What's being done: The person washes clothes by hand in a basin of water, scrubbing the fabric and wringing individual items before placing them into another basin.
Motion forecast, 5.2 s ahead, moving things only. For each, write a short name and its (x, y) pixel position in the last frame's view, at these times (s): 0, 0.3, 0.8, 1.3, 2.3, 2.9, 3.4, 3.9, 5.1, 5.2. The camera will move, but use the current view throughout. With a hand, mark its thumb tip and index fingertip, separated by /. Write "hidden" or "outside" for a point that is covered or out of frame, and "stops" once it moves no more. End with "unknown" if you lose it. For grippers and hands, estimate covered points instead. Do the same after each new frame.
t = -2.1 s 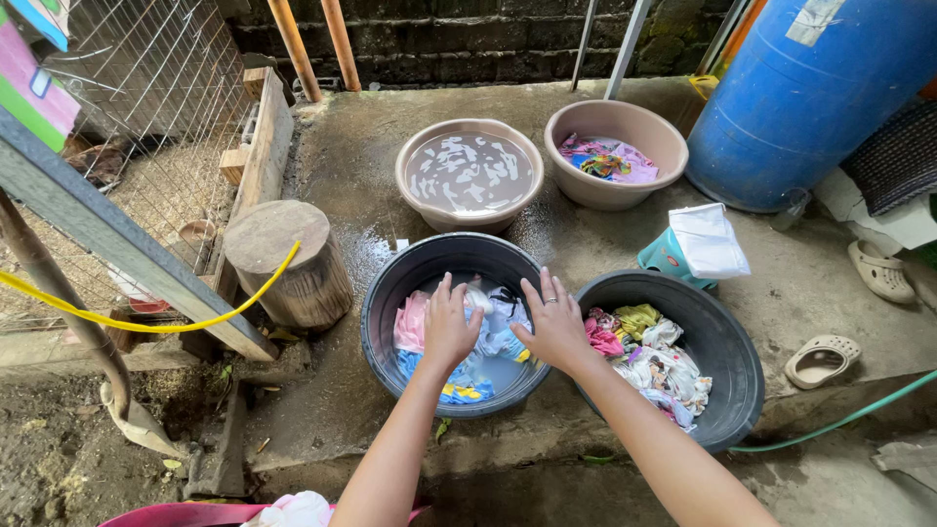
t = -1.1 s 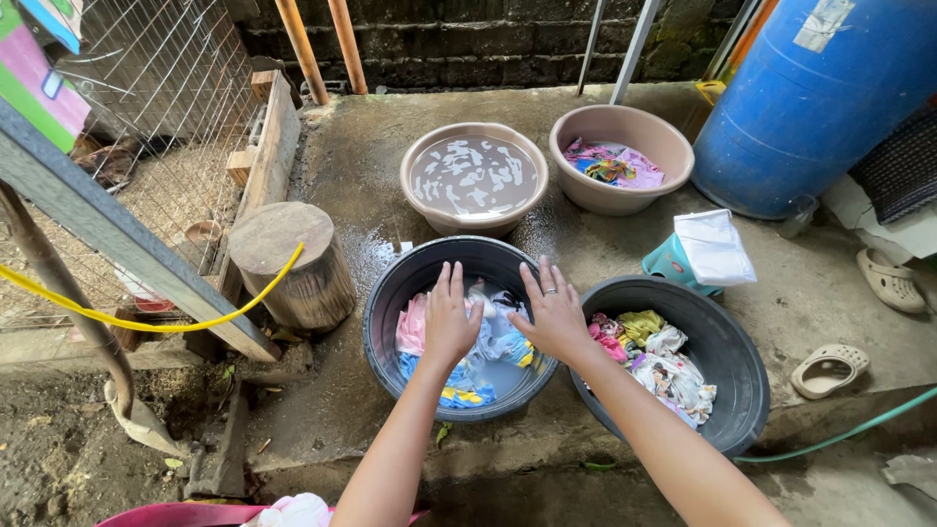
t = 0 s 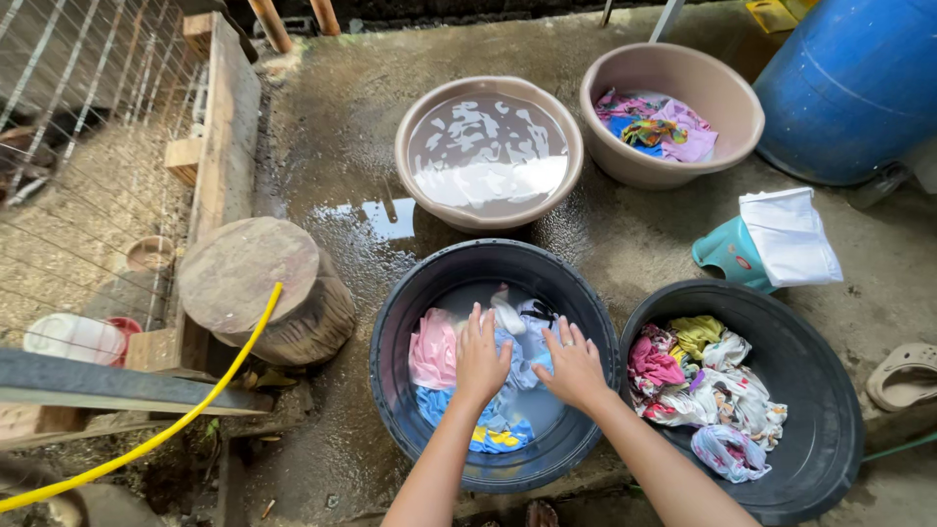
gray-blue garment with dark trim: (512, 356) (512, 356) (512, 356) (512, 356) (500, 361) (536, 338) (510, 349) (495, 323) (524, 345) (525, 348)
left hand: (508, 344)/(489, 311) (496, 361)/(474, 331) (495, 378)/(483, 350) (502, 373)/(493, 350) (480, 353)/(507, 359) (550, 358)/(530, 304) (535, 356)/(506, 295) (464, 295)/(492, 301) (539, 349)/(541, 344) (539, 352)/(538, 337)
right hand: (534, 368)/(545, 328) (532, 393)/(540, 363) (511, 401)/(522, 370) (505, 391)/(508, 364) (520, 379)/(519, 357) (531, 341)/(502, 347) (526, 337)/(511, 335) (510, 290)/(511, 284) (483, 388)/(487, 369) (482, 388)/(486, 368)

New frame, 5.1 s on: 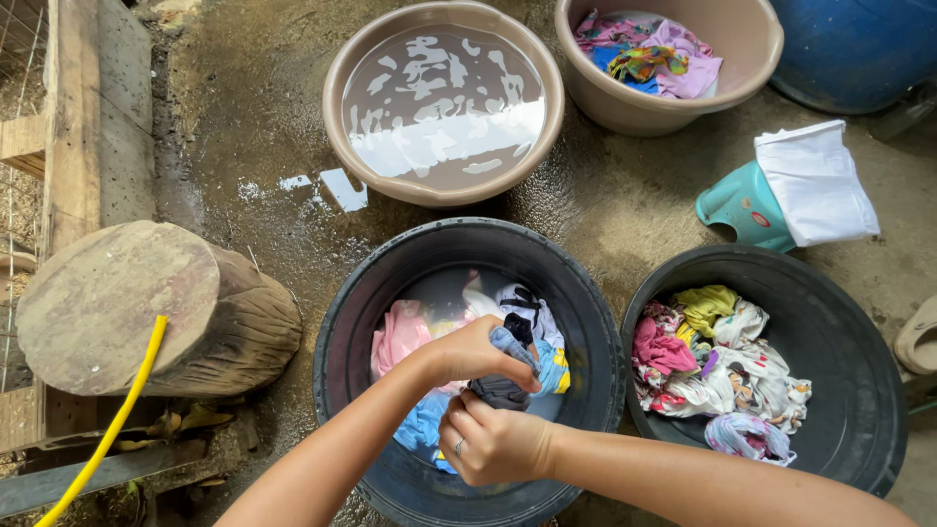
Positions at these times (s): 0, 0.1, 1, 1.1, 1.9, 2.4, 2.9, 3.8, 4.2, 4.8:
gray-blue garment with dark trim: (507, 372) (508, 373) (510, 381) (510, 382) (526, 342) (697, 436) (676, 439) stops
light blue garment with yellow print: (550, 369) (550, 369) (550, 369) (550, 369) (550, 369) (550, 369) (550, 369) (550, 369) (538, 356) (491, 365)
left hand: (528, 390)/(530, 376) (527, 390)/(525, 362) (531, 396)/(520, 369) (530, 397)/(515, 370) (539, 308)/(532, 320) (587, 350)/(582, 359) (562, 361)/(555, 361) (432, 401)/(439, 386) (451, 397)/(455, 386) (492, 407)/(472, 371)
right hand: (453, 448)/(457, 420) (453, 444)/(456, 416) (467, 434)/(464, 409) (467, 432)/(465, 409) (535, 419)/(522, 378) (707, 459)/(717, 440) (748, 486)/(738, 460) (532, 414)/(518, 385) (533, 388)/(525, 360) (515, 363)/(511, 359)

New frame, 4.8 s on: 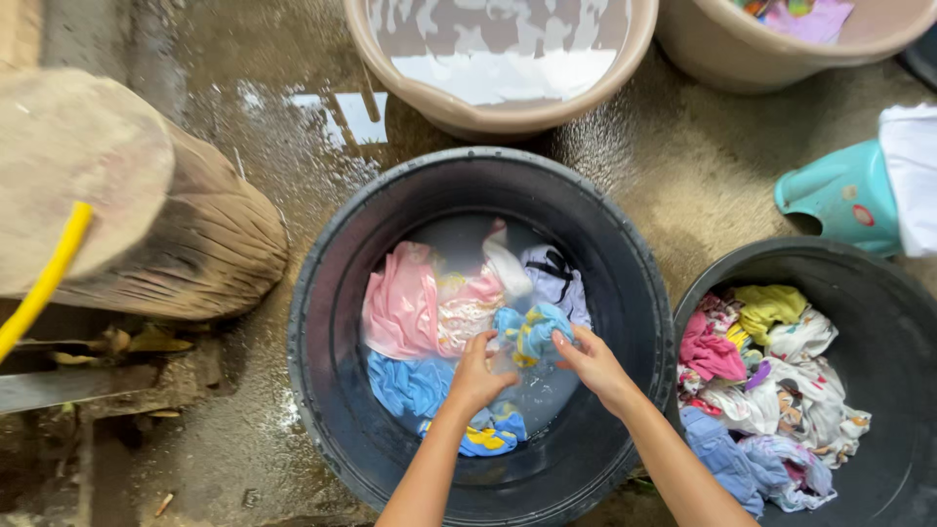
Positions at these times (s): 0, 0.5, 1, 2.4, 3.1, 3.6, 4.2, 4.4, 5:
light blue garment with yellow print: (531, 332) (584, 304) (631, 249) (544, 343) (496, 302) (504, 230) (578, 217) (525, 222) (523, 283)
left hand: (514, 380)/(494, 334) (549, 330)/(529, 269) (525, 329)/(493, 269) (545, 306)/(523, 241) (492, 294)/(492, 241) (508, 348)/(511, 263) (469, 255)/(462, 188) (530, 249)/(492, 177) (451, 231)/(472, 229)
right hand: (554, 334)/(546, 329) (591, 304)/(572, 267) (693, 214)/(682, 211) (599, 288)/(512, 271) (543, 284)/(521, 266) (470, 247)/(533, 222) (681, 210)/(712, 197) (596, 264)/(603, 244) (539, 299)/(548, 254)

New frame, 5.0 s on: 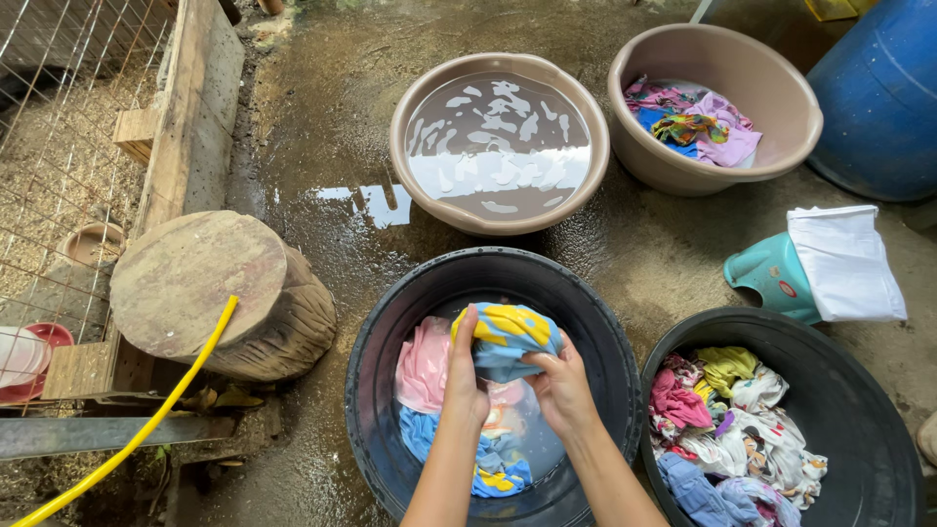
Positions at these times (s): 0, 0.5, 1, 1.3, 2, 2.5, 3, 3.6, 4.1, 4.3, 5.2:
light blue garment with yellow print: (508, 340) (537, 379) (517, 372) (526, 429) (539, 411) (542, 384) (511, 363) (777, 428) (782, 448) stops
plain blue garment: (420, 433) (420, 433) (420, 433) (420, 433) (420, 433) (420, 433) (420, 433) (420, 433) (420, 433) (420, 433) (424, 411)
left hand: (470, 312)/(482, 310) (553, 384)/(542, 357) (498, 344)/(520, 341) (543, 360)/(554, 366) (555, 437)/(549, 426) (555, 406)/(551, 390) (513, 297)/(528, 335) (604, 344)/(608, 358) (505, 364)/(506, 369) (455, 380)/(457, 378) (417, 434)/(420, 423)
right hand: (527, 353)/(532, 323) (584, 355)/(525, 350) (533, 348)/(533, 336) (522, 413)/(516, 394) (476, 460)/(468, 430) (480, 423)/(472, 413) (522, 409)/(510, 387) (827, 458)/(796, 457) (697, 445)/(704, 444) (601, 405)/(605, 398) (463, 463)/(461, 449)

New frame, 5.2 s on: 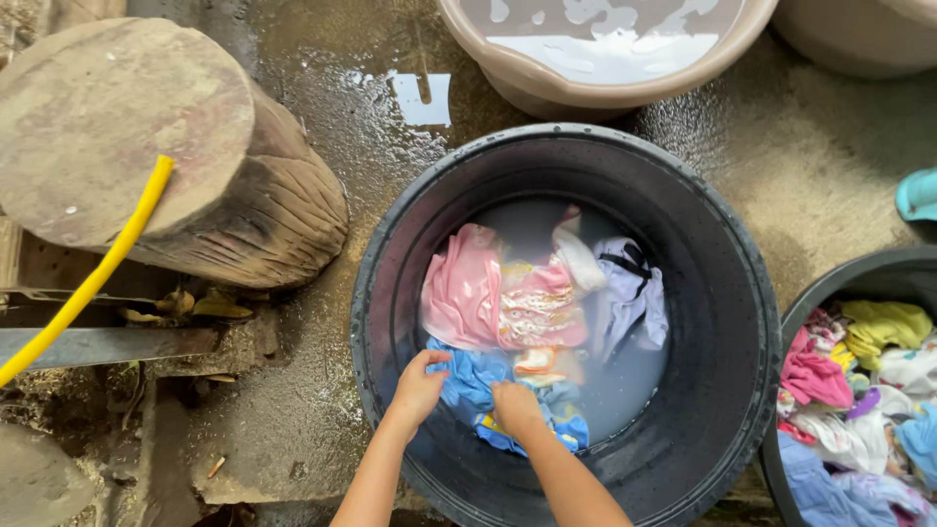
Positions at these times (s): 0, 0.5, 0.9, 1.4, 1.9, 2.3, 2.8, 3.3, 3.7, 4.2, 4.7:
plain blue garment: (468, 379) (504, 420) hidden outside outside (878, 504) (719, 353) (657, 323) (773, 435) (674, 409) (577, 315)
left hand: (443, 372)/(447, 358) (506, 440)/(466, 338) (627, 378)/(623, 304) (739, 357)/(732, 262) (822, 365)/(785, 281) (820, 414)/(796, 357) (742, 298)/(700, 320) (629, 214)/(631, 270) (793, 273)/(750, 322) (792, 354)/(748, 388) (568, 247)/(578, 266)
right hand: (495, 406)/(493, 389) (516, 396)/(535, 391) (824, 332)/(871, 357) (788, 358)/(740, 314) (926, 366)/(650, 337) (669, 433)/(627, 402) (589, 389)/(602, 337) (599, 378)/(628, 297) (877, 383)/(641, 355) (599, 464)/(591, 421) (584, 339)/(608, 312)

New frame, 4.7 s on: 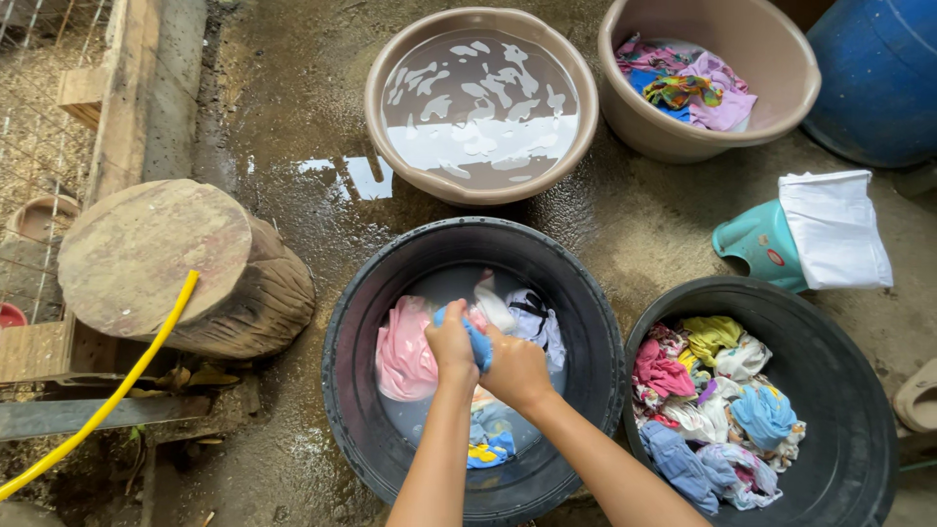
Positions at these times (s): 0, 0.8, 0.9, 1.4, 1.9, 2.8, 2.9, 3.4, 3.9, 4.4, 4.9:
plain blue garment: (471, 341) (493, 355) (535, 334) (739, 386) (707, 398) stops
royal blue garment with yellow print: (490, 451) (490, 451) (490, 451) (490, 451) (490, 451) (457, 417) (459, 415) (472, 369) (491, 344) (488, 333) (487, 331)
left hand: (459, 301)/(466, 311) (480, 317)/(489, 326) (516, 309)/(510, 304) (539, 337)/(540, 332) (480, 354)/(482, 350) (427, 410)/(431, 395) (439, 416)/(438, 399) (460, 352)/(466, 348) (485, 354)/(498, 319) (451, 334)/(447, 305) (463, 364)/(450, 320)
right hand: (476, 355)/(488, 337) (506, 374)/(508, 351) (527, 367)/(543, 348) (728, 403)/(814, 395) (540, 402)/(537, 391) (469, 421)/(467, 411) (472, 420)/(471, 406) (503, 383)/(491, 368) (488, 376)/(509, 319) (520, 338)/(517, 321) (495, 337)/(491, 274)

